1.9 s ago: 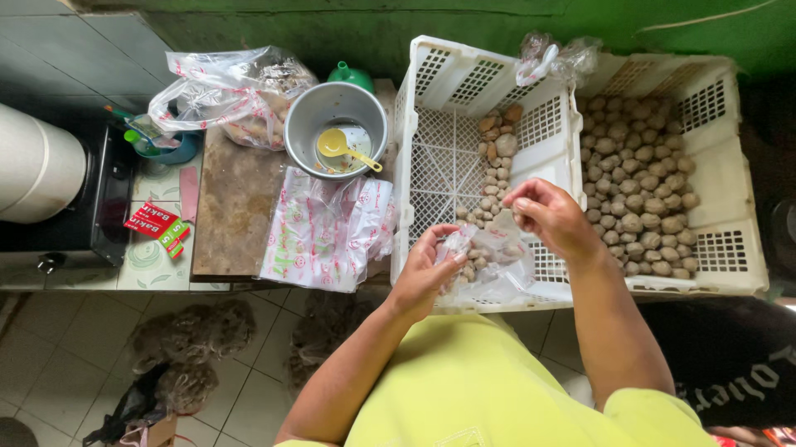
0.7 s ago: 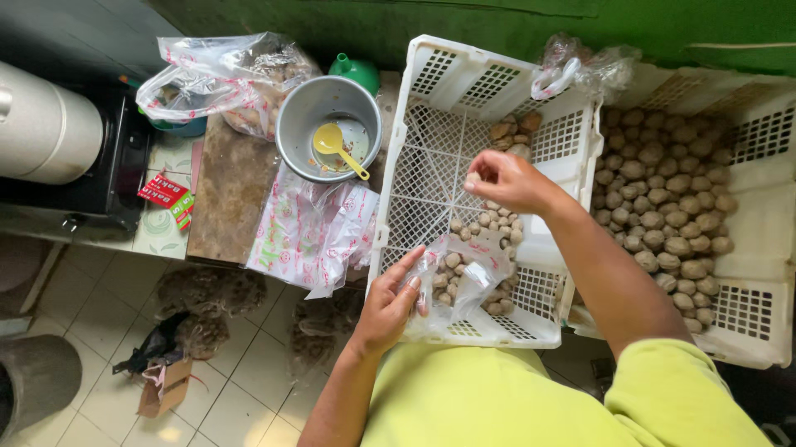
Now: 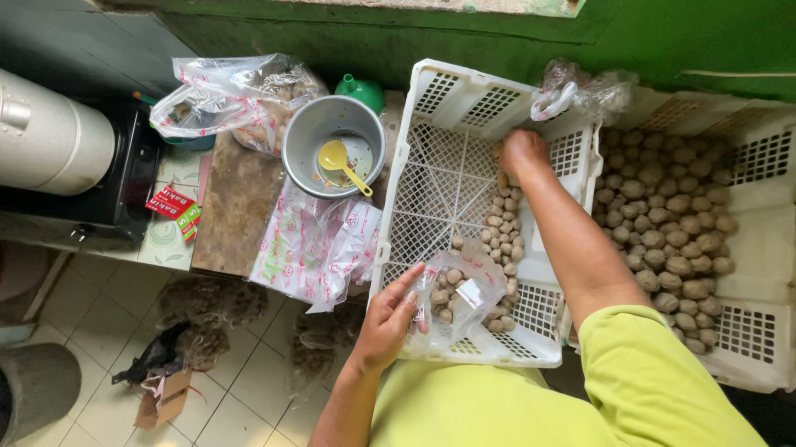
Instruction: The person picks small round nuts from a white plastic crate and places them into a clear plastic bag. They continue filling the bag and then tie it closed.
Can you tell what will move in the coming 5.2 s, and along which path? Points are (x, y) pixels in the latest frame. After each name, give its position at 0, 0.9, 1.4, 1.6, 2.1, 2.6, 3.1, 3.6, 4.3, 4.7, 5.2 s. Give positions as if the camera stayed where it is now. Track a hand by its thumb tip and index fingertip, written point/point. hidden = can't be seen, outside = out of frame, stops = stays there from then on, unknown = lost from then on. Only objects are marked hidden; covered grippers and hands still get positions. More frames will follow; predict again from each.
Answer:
clear plastic bag: (455, 293) (456, 293) (444, 289) (442, 290) (435, 290) (444, 289) (441, 288) (451, 297) (446, 298) (455, 296) (453, 296)
left hand: (416, 298)/(424, 267) (419, 298)/(430, 268) (409, 293)/(421, 262) (405, 293)/(416, 262) (403, 287)/(410, 252) (405, 285)/(415, 254) (405, 288)/(412, 254) (413, 289)/(426, 258) (412, 287)/(423, 254) (411, 294)/(427, 266) (410, 295)/(420, 261)
right hand: (501, 144)/(506, 138) (482, 138)/(474, 132) (478, 160)/(477, 139) (474, 172)/(479, 155) (466, 191)/(466, 178) (473, 161)/(478, 146) (455, 184)/(454, 179) (496, 214)/(496, 202) (466, 259)/(462, 246) (484, 219)/(487, 201) (480, 210)/(485, 206)

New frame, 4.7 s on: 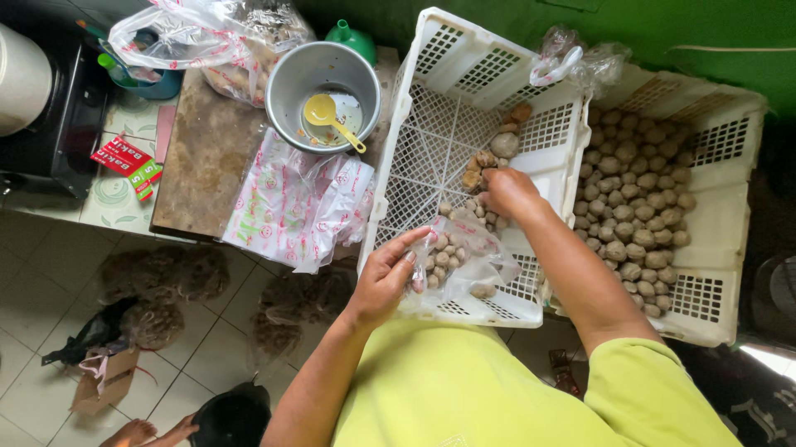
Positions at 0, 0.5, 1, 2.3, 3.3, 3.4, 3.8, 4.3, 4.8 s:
left hand: (414, 259)/(430, 231) (413, 259)/(423, 226) (418, 257)/(431, 228) (422, 248)/(429, 214) (419, 262)/(435, 234) (417, 263)/(430, 233) stops
right hand: (480, 190)/(484, 172) (482, 177)/(486, 174) (486, 179)/(486, 167) (479, 209)/(474, 200) (500, 163)/(499, 157) (492, 167)/(491, 164) (487, 167)/(496, 160) (495, 168)/(501, 162) (481, 186)/(478, 173)

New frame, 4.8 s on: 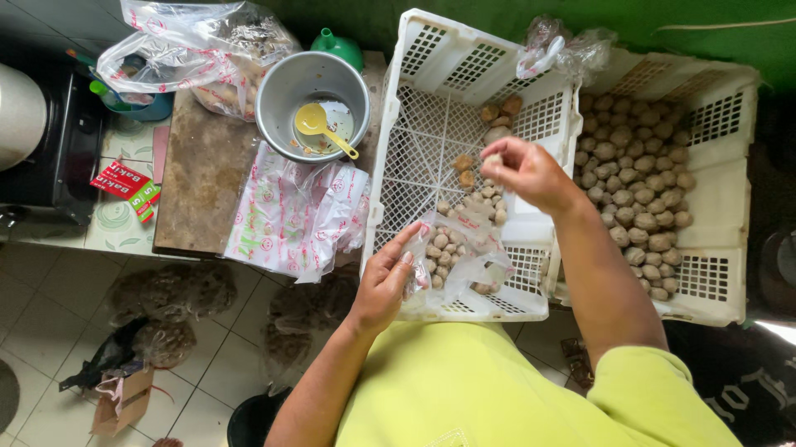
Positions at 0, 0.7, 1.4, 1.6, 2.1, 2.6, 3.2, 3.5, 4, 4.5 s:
clear plastic bag: (458, 258) (458, 265) (442, 262) (451, 270) (452, 273) (429, 274) (449, 272) (424, 273) (452, 266) (435, 267)
left hand: (413, 257)/(422, 224) (420, 278)/(402, 236) (422, 262)/(421, 265) (412, 258)/(414, 255) (407, 260)/(410, 256) (404, 254)/(409, 250) (402, 259)/(405, 254) (405, 258)/(409, 251) (405, 259)/(408, 253) (421, 268)/(416, 249)
right hand: (473, 177)/(469, 165) (480, 172)/(475, 163) (484, 193)/(486, 185) (490, 177)/(485, 171) (483, 200)/(480, 191) (458, 247)/(458, 245) (492, 177)/(490, 174) (446, 278)/(440, 270) (483, 181)/(479, 169) (458, 255)/(450, 254)

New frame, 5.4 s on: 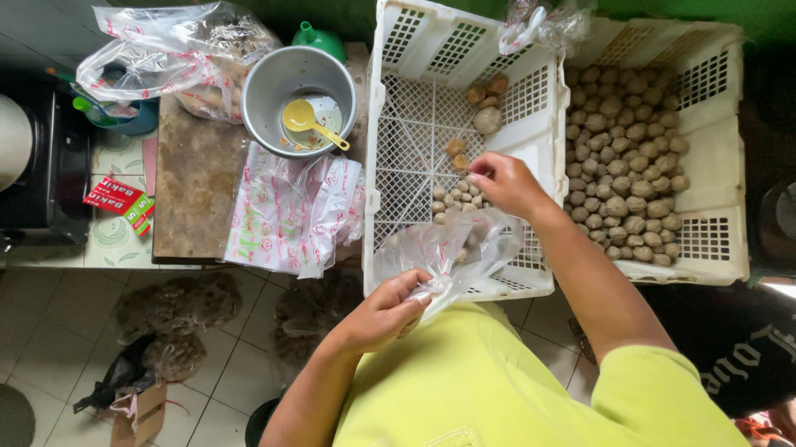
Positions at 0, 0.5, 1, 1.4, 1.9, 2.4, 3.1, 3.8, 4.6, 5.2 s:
left hand: (428, 299)/(434, 295) (399, 262)/(413, 239) (398, 275)/(413, 271) (397, 267)/(413, 243) (399, 272)/(415, 258) (399, 265)/(412, 243) (401, 273)/(413, 243) (404, 270)/(414, 234) (397, 283)/(410, 255) (400, 287)/(414, 280)
right hand: (472, 183)/(472, 174) (452, 187)/(448, 183) (474, 181)/(459, 173) (469, 176)/(465, 176) (461, 180)/(453, 176) (452, 173)/(450, 164) (473, 184)/(469, 171) (465, 226)/(457, 213) (464, 184)/(464, 176) (435, 191)/(437, 182)

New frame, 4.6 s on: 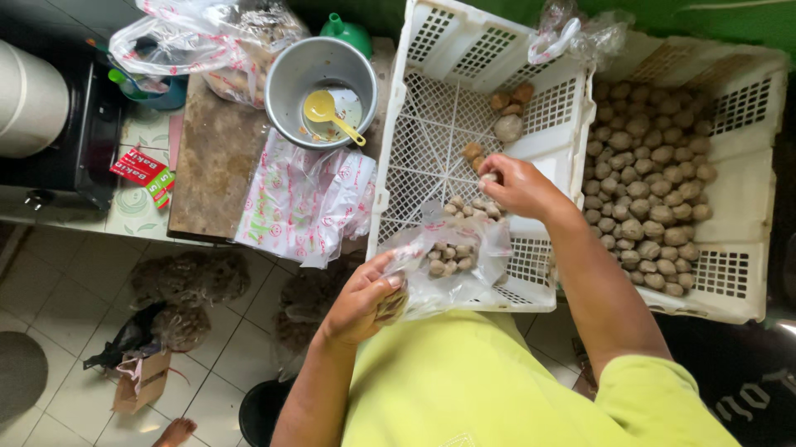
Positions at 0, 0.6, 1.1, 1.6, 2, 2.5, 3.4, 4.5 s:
clear plastic bag: (440, 268) (436, 270) (424, 276) (439, 266) (446, 256) (442, 261) (454, 266) (428, 270)
left hand: (398, 283)/(415, 256) (402, 287)/(415, 282) (402, 285)/(405, 285) (420, 312)/(431, 314) (443, 290)/(446, 259) (436, 271)/(439, 241) (414, 260)/(434, 236) (401, 273)/(412, 235)
right hand: (478, 190)/(479, 182) (449, 194)/(452, 185) (463, 255)/(449, 236) (474, 200)/(473, 201) (476, 178)/(477, 168) (481, 188)/(478, 171) (518, 220)/(510, 224) (459, 230)/(455, 227)

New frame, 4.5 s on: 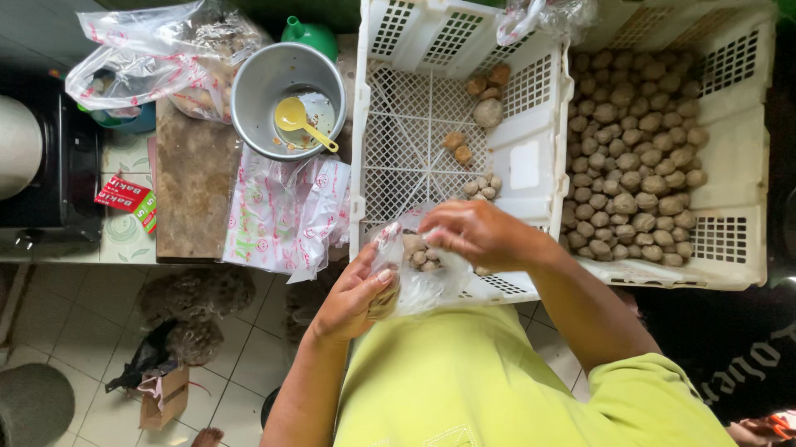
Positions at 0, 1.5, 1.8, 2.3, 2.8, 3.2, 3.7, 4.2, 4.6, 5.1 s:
clear plastic bag: (415, 271) (440, 270) (438, 271) (438, 266) (417, 272) (437, 267) (419, 272) (437, 263) (418, 272) (432, 264)
orange-brown chunk: (454, 140) (454, 140) (460, 108) (472, 109) stops
right hand: (442, 228)/(438, 225) (486, 192)/(466, 188) (491, 150)/(466, 142) (495, 184)/(491, 175) (477, 184)/(468, 172) (495, 183)/(493, 174) (457, 185)/(452, 175) (493, 189)/(484, 174) (450, 200)/(439, 192) (475, 206)/(473, 199)

